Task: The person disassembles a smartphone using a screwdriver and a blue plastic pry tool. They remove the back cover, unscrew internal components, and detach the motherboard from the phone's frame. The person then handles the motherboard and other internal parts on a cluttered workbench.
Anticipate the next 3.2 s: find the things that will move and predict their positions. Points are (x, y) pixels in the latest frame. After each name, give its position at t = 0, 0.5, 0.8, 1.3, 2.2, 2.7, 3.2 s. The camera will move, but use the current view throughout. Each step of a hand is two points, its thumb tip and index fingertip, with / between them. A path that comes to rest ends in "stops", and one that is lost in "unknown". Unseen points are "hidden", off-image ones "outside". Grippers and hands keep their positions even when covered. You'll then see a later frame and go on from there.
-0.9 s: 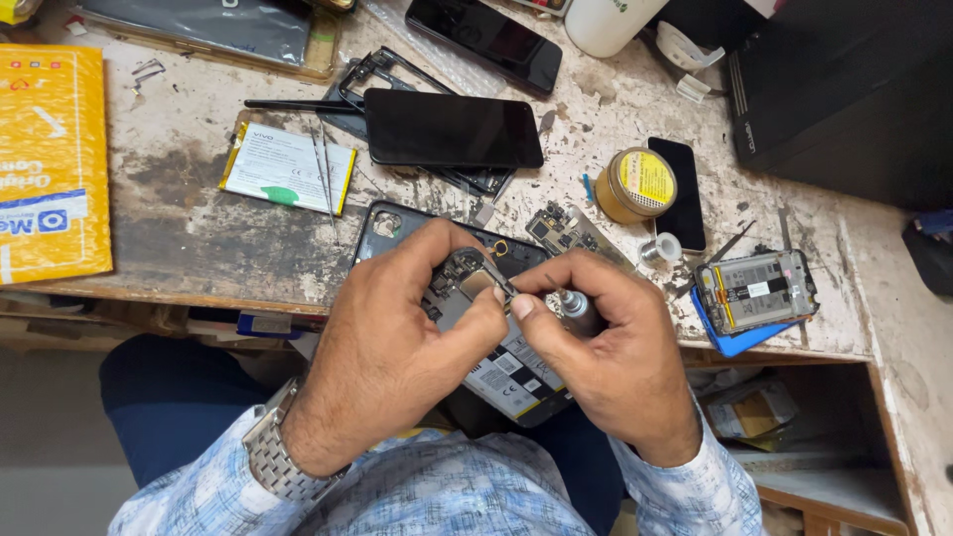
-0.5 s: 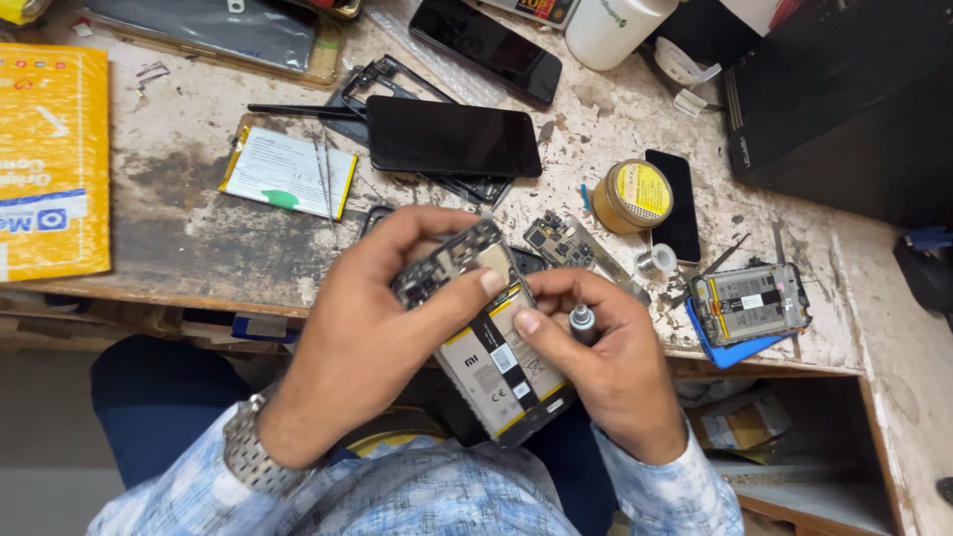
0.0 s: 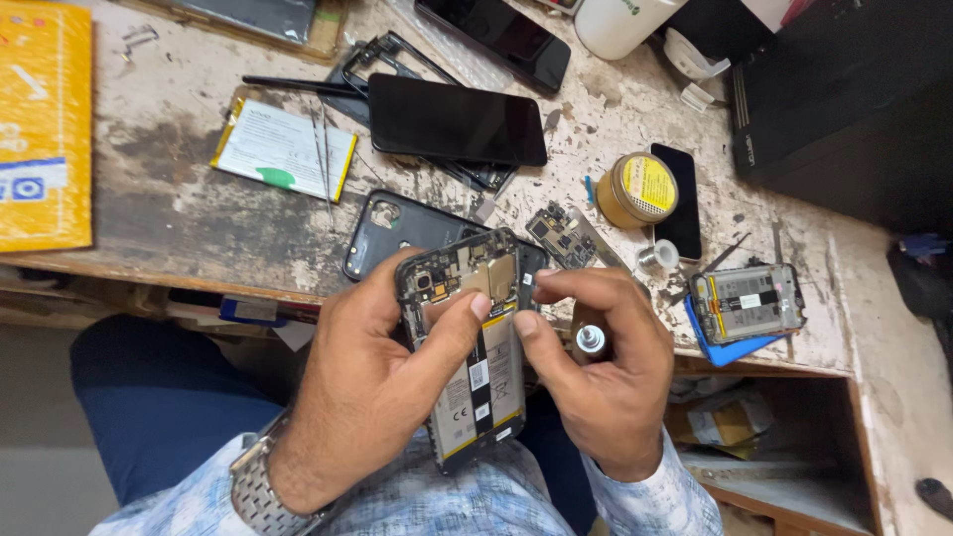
opened smartphone with exposed battery and motherboard: (468, 350) (476, 360) (485, 366) (491, 368) (509, 353) (510, 356) (496, 375)
small grey-handled screwdriver: (590, 339) (595, 347) (607, 331) (612, 315) stops
left hand: (478, 309)/(475, 292) (485, 313)/(480, 299) (492, 317)/(485, 310) (495, 327)/(496, 301) (523, 358)/(515, 313) (523, 360)/(515, 316) (505, 343)/(503, 313)
right hand: (523, 320)/(546, 281) (528, 326)/(535, 299) (542, 320)/(549, 307) (549, 319)/(561, 296) (556, 332)/(557, 304) (553, 333)/(555, 308) (558, 325)/(554, 299)

